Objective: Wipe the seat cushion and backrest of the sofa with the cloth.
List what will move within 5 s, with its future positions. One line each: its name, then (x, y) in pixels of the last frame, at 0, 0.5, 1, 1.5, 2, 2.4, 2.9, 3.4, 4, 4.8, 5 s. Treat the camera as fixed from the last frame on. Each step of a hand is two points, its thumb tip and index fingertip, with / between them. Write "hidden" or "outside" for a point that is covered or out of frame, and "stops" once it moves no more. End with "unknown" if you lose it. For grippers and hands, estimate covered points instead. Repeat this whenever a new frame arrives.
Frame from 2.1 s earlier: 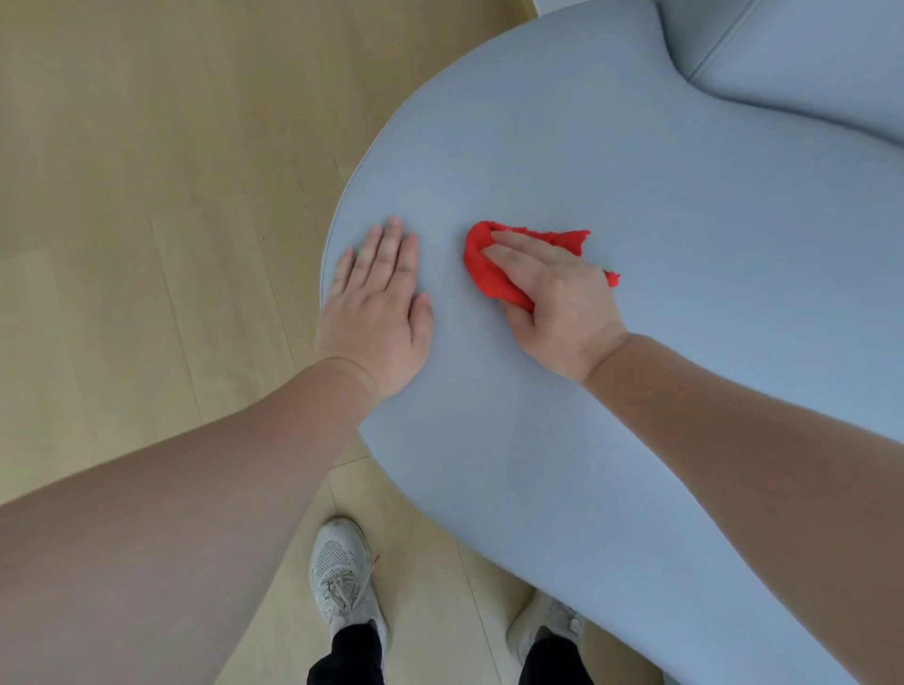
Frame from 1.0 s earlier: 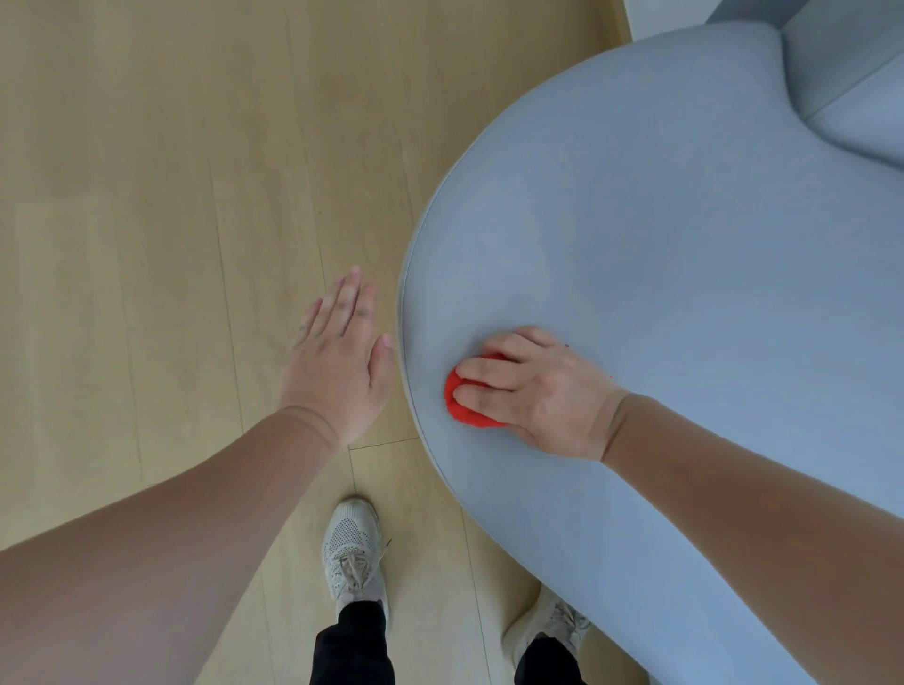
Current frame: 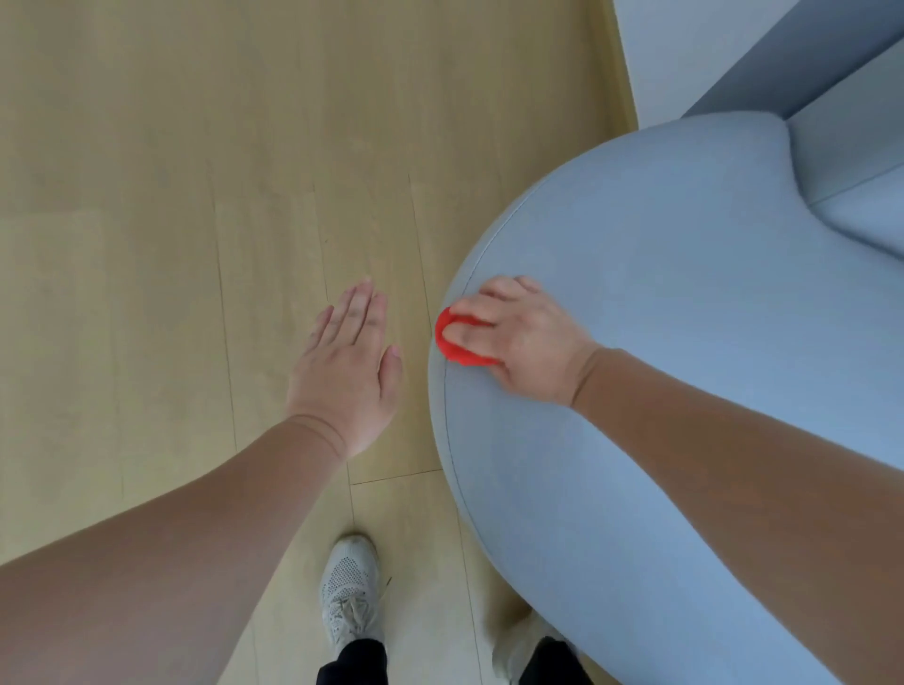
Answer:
red cloth: (463, 338) (511, 239) (649, 131) (695, 115) (729, 117) (666, 184) (757, 410) hidden hidden hidden hidden
left hand: (390, 338)/(374, 284) (505, 318)/(482, 275) (538, 314)/(520, 260) (536, 318)/(520, 261) (538, 316)/(518, 262) (541, 314)/(520, 262) (642, 313)/(617, 288) unknown
right hand: (481, 347)/(451, 329) (528, 255)/(503, 230) (668, 142)/(646, 113) (714, 125)/(698, 97) (744, 129)/(722, 98) (679, 203)/(655, 170) (746, 414)/(711, 362) unknown

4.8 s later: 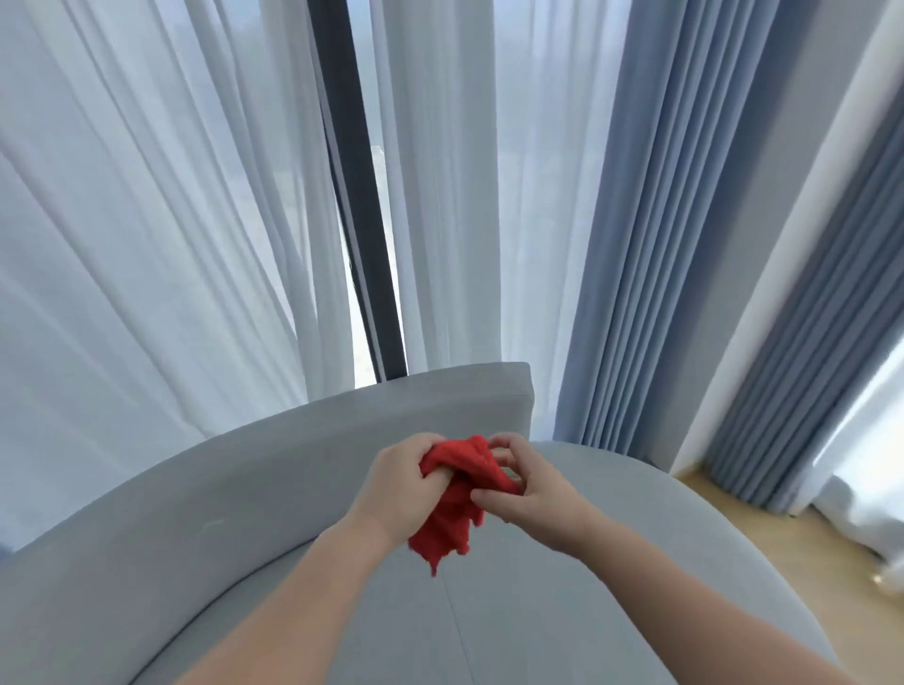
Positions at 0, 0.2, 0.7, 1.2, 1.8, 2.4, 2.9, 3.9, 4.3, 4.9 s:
red cloth: (456, 493) (507, 460) (594, 405) (561, 402) (532, 398) (533, 422) (535, 372) (493, 373) (461, 377) (428, 382)
left hand: (448, 466)/(465, 459) (498, 439)/(510, 434) (542, 391)/(545, 383) (527, 378)/(521, 367) (526, 378)/(522, 365) (526, 378)/(522, 364) (525, 379)/(521, 369) (411, 440)/(400, 407) (411, 441)/(401, 407) (347, 460)/(340, 425)
right hand: (474, 496)/(477, 457) (496, 489)/(498, 438) (601, 411)/(604, 380) (563, 399)/(571, 388) (531, 400)/(533, 389) (532, 416)/(528, 411) (537, 369)/(533, 362) (470, 373)/(474, 360) (437, 380)/(440, 366) (407, 387)/(407, 373)

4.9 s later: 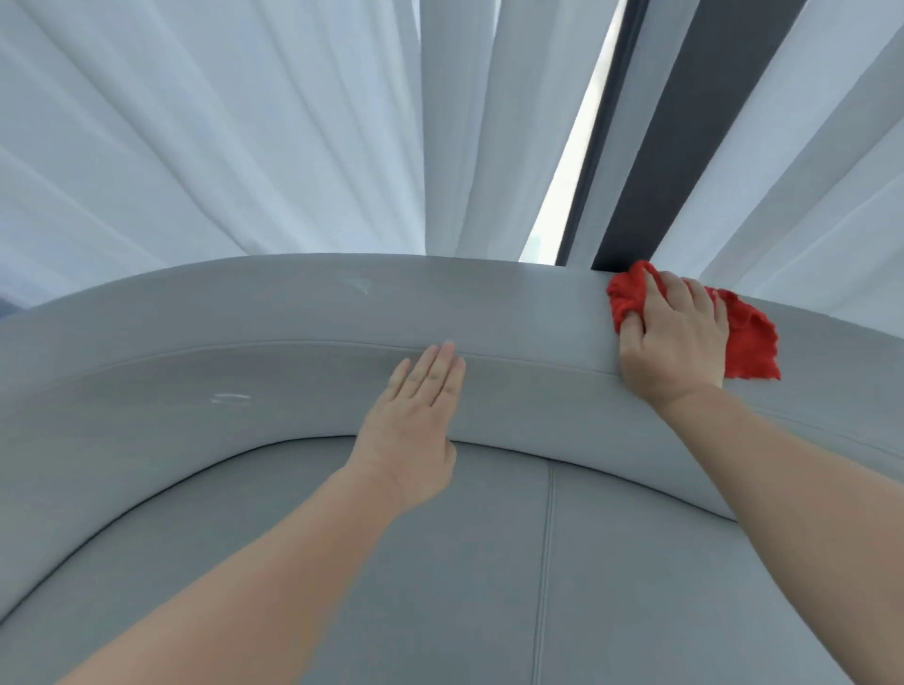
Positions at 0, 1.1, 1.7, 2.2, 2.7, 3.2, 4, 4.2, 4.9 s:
red cloth: (695, 322) (688, 322) (583, 315) (506, 304) (438, 299) (329, 292) (303, 293) (258, 293) (171, 303)
left hand: (449, 423)/(461, 345) (327, 410)/(335, 331) (327, 412)/(336, 330) (275, 407)/(281, 333) (170, 415)/(153, 336) (147, 423)/(141, 342) (66, 457)/(52, 375) (69, 457)/(57, 375) outside
right hand: (637, 311)/(648, 270) (630, 310)/(654, 276) (528, 298)/(557, 266) (452, 291)/(484, 256) (385, 290)/(416, 255) (271, 289)/(309, 254) (248, 293)/(284, 255) (201, 298)/(234, 261) (109, 320)/(140, 279)

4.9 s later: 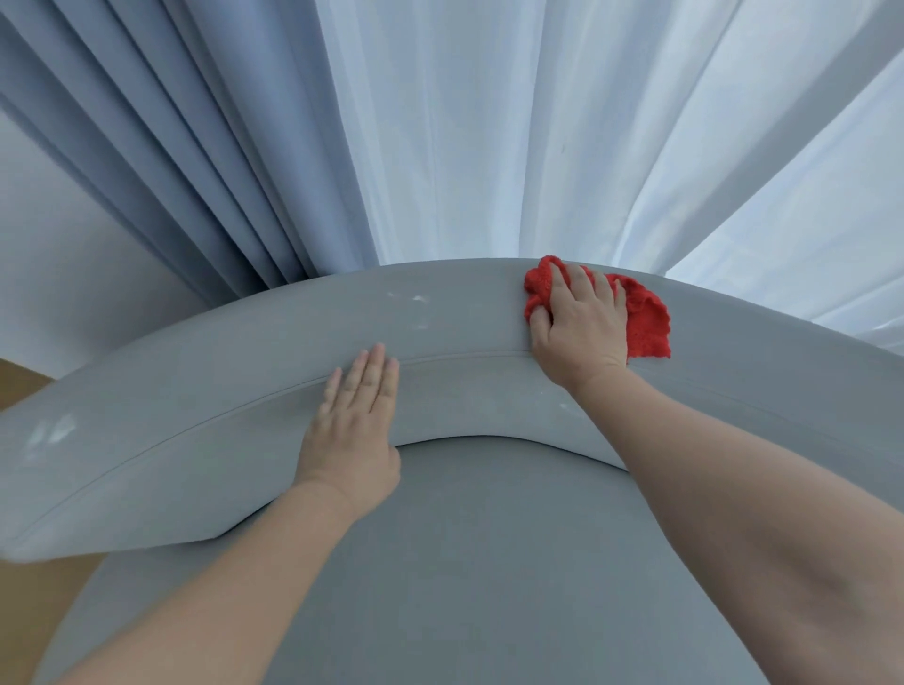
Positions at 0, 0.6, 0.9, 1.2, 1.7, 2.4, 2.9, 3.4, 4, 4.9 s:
red cloth: (602, 306) (572, 305) (564, 305) (465, 304) (431, 306) (348, 326) (342, 328) (340, 329) (164, 388) outside
left hand: (382, 437)/(383, 351) (351, 448)/(337, 354) (351, 448)/(338, 353) (349, 453)/(339, 355) (213, 492)/(189, 403) (197, 510)/(174, 412) (12, 615)/outside (7, 621)/(17, 524) (24, 598)/outside outside
right hand: (540, 304)/(553, 265) (512, 297)/(533, 257) (506, 298)/(526, 258) (398, 306)/(418, 265) (371, 315)/(380, 270) (286, 334)/(301, 285) (280, 332)/(296, 285) (279, 332)/(300, 284) (89, 409)/(106, 350) outside

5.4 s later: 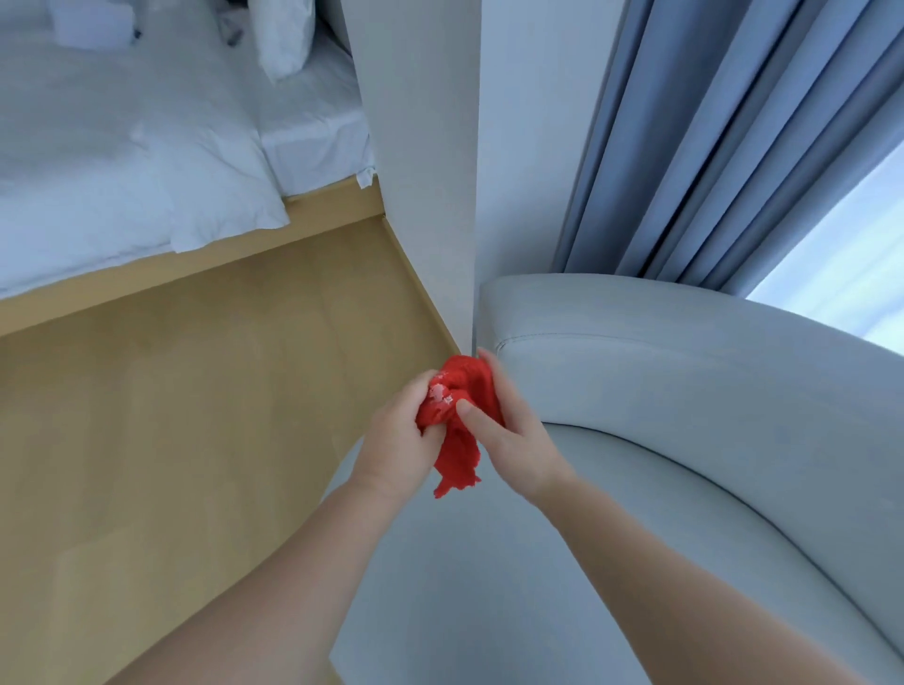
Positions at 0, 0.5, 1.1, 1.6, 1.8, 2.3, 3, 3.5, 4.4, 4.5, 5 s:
red cloth: (458, 415) (441, 404) (492, 337) (482, 378) (480, 380) (433, 417) (524, 403) (528, 357) (535, 409) (533, 405) (578, 347)
left hand: (441, 403)/(457, 373) (414, 423)/(432, 396) (387, 431)/(408, 409) (408, 448)/(424, 431) (408, 458)/(420, 450) (378, 449)/(389, 436) (489, 474)/(503, 445) (486, 484)/(506, 448) stops
right hand: (458, 399)/(470, 352) (453, 400)/(465, 348) (473, 364)/(469, 338) (470, 404)/(467, 385) (467, 400)/(461, 387) (441, 432)/(422, 405) (540, 425)/(517, 396) (545, 376)/(522, 353) (540, 424)/(523, 418) (538, 416)/(525, 408) (585, 363)/(564, 337)

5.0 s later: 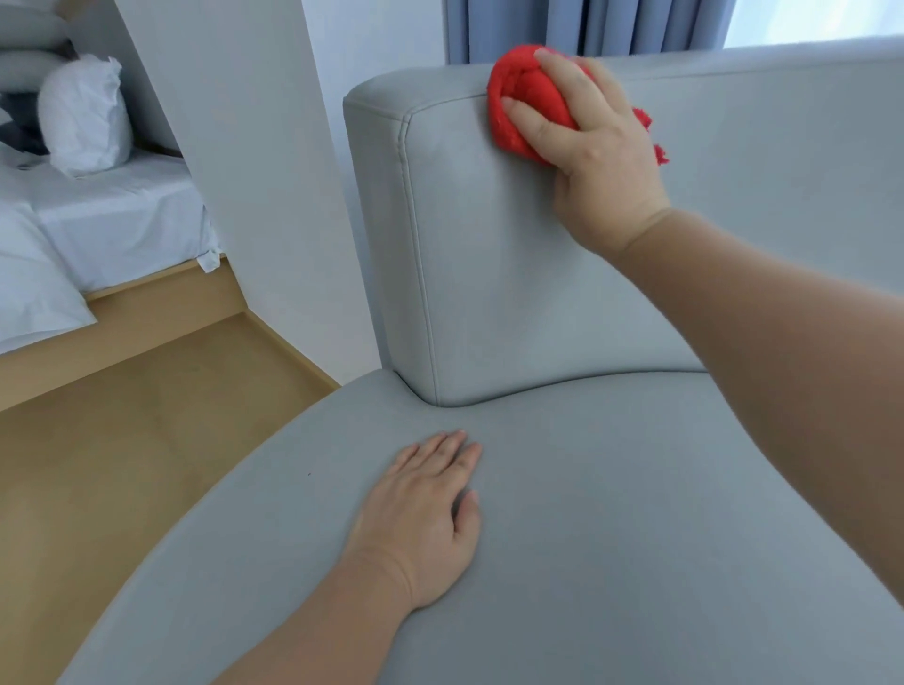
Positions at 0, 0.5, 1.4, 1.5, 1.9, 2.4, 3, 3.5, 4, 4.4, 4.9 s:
red cloth: (544, 106) (546, 247) (557, 260) (566, 215) (622, 110) (591, 363) (713, 308) (675, 104) (657, 235) (662, 346) (727, 153)
left hand: (470, 487)/(483, 422) (470, 488)/(482, 422) (469, 492)/(475, 458) (473, 488)/(478, 446) (463, 497)/(466, 469) (473, 489)/(481, 433) (645, 493)/(627, 441) (745, 526)/(697, 447) stops
right hand: (566, 140)/(513, 101) (550, 274)/(505, 261) (587, 276)/(553, 280) (594, 226)/(552, 225) (651, 147)/(608, 102) (605, 375)/(581, 382) (786, 342)/(702, 317) (714, 143)/(660, 110) (653, 265)/(619, 265) (673, 377)/(653, 384) (750, 188)/(706, 177)

